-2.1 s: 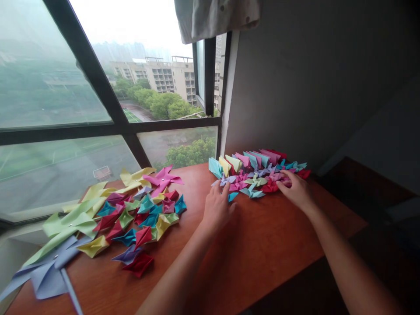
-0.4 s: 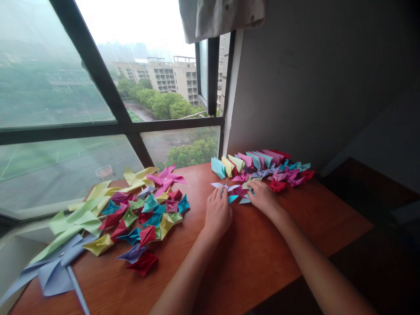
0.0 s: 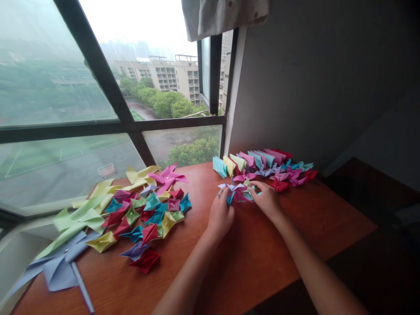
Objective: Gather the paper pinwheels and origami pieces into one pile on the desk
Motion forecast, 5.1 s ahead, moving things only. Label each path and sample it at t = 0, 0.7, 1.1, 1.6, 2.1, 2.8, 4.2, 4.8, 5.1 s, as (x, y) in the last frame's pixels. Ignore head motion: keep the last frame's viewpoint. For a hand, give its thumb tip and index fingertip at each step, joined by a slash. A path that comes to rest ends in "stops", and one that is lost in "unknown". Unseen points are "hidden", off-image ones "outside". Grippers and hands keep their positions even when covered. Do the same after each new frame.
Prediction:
bunch of mixed-color paper cranes: (239, 192) (133, 201) (135, 210) (135, 210) (135, 210) (135, 210) (135, 210) (135, 210) hidden
bunch of pink and red paper cranes: (281, 180) (281, 180) (281, 180) (281, 180) (281, 180) (276, 177) (261, 195) (232, 209) (161, 211)
pink paper crane: hidden hidden hidden hidden hidden hidden (238, 187) (216, 200) (216, 200)
lavender paper crane: hidden (265, 173) (265, 173) (265, 173) (265, 173) (265, 173) (253, 183) (228, 195) (228, 195)
right hand: (251, 188)/(248, 185) (158, 192)/(156, 179) (174, 203)/(169, 191) (253, 201)/(251, 194) (308, 182)/(311, 175) (293, 176)/(292, 167) (267, 186)/(264, 178) (235, 193)/(233, 190) (170, 190)/(171, 186)

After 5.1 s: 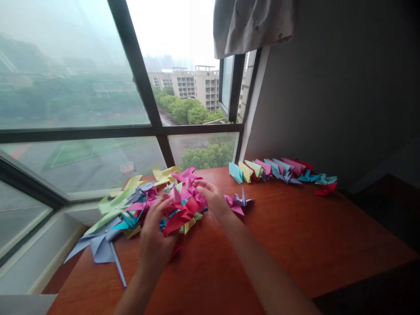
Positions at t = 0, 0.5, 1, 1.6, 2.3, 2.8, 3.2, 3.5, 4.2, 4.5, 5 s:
bunch of pink and red paper cranes: (184, 206) (163, 219) stops
pink paper crane: (234, 206) (234, 206) (234, 206) (234, 206) (234, 206) (234, 206) (232, 199) (232, 200) (234, 207) (234, 211) (147, 189)
red paper crane: (326, 189) (326, 189) (326, 189) (326, 189) (318, 198) (315, 212) stops
teal and light blue paper cranes: (317, 179) (317, 179) (317, 179) (317, 179) (317, 179) (317, 179) (317, 179) (313, 176) (301, 182) (261, 183) (184, 178)
left hand: (176, 220)/(174, 200) (145, 247)/(142, 227) (224, 253)/(231, 235) (235, 244)/(244, 227) (237, 228)/(240, 209) (237, 209)/(230, 191) (237, 207)/(230, 190) (236, 207)/(229, 190) (234, 204)/(233, 198) (233, 205)/(236, 204) (152, 193)/(150, 185)
right hand: (196, 187)/(195, 184) (213, 192)/(211, 191) (318, 201)/(314, 198) (326, 191)/(327, 189) (323, 196)/(322, 197) (326, 192)/(324, 192) (318, 172)/(324, 171) (318, 178)/(318, 178) (310, 182)/(306, 180) (268, 183)/(264, 182) (192, 177)/(188, 177)

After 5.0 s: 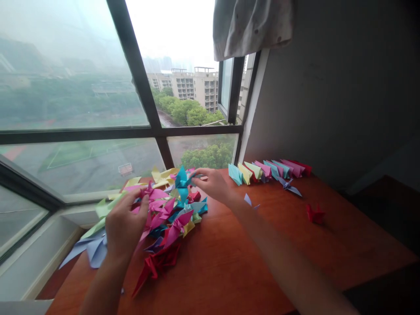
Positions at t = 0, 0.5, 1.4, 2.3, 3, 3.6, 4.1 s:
pink paper crane: (146, 192) (151, 181) hidden hidden hidden hidden hidden
lavender paper crane: (250, 202) (250, 202) (250, 211) (205, 179) (178, 183) (196, 186) (196, 186)
teal and light blue paper cranes: (184, 180) (152, 200) stops
lavender paper crane: (287, 186) (287, 186) (287, 184) (272, 189) (212, 178) (192, 182) (192, 182)
left hand: (150, 196)/(149, 188) (148, 204)/(151, 193) (249, 219)/(249, 203) (207, 181)/(205, 176) (179, 179)/(179, 177) (205, 266)/(215, 261) (217, 269)/(227, 269)
right hand: (191, 179)/(188, 180) (205, 186)/(201, 175) (290, 191)/(291, 185) (281, 189)/(280, 190) (218, 175)/(217, 177) (238, 205)/(233, 200) (317, 215)/(316, 209)

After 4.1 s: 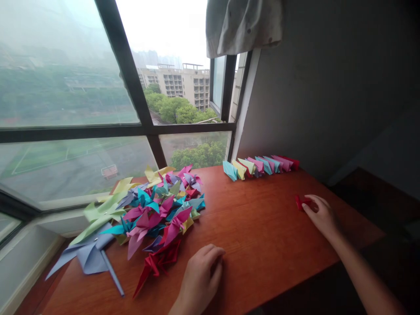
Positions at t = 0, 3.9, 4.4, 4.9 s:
left hand: (218, 261)/(228, 261) (226, 246)/(235, 247) (234, 233)/(244, 229) (234, 173)/(228, 166)

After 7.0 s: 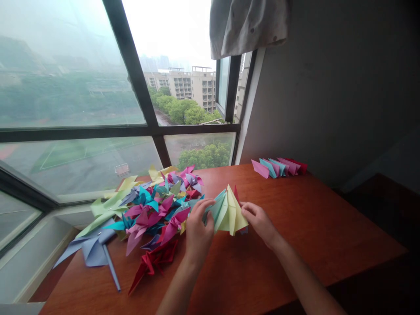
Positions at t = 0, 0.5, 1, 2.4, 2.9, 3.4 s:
stack of multicolored paper airplanes: (228, 213) (208, 205) (156, 196) (198, 205) (209, 210) (202, 210)
left hand: (209, 213)/(217, 204) (184, 203)/(190, 195) (128, 204)/(128, 194) (185, 218)/(189, 203) (197, 228)/(205, 214) (182, 243)/(192, 231)
right hand: (241, 210)/(243, 217) (237, 197)/(220, 198) (176, 184)/(172, 184) (218, 202)/(215, 197) (226, 204)/(224, 198) (240, 212)/(237, 202)

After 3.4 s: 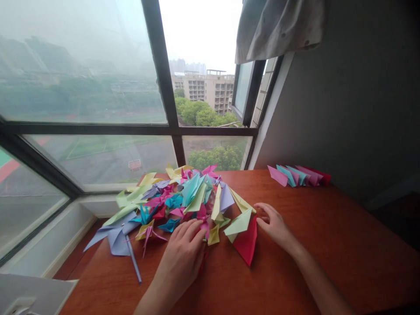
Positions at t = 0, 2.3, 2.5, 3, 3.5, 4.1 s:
stack of pink and blue paper airplanes: (285, 176) (287, 176) (280, 175) (179, 179) (161, 195) (161, 195)
pink paper airplane: (305, 176) (303, 170) (296, 188) (281, 189) stops
left hand: (202, 243)/(211, 232) (283, 296)/(274, 296) (277, 294)/(277, 295) (162, 213)/(164, 204) (143, 227)/(143, 216) (136, 236)/(137, 225)
right hand: (259, 218)/(255, 207) (294, 179)/(292, 179) (288, 176)/(283, 176) (187, 179)/(196, 188) (167, 172)/(174, 182) (160, 178)/(161, 186)

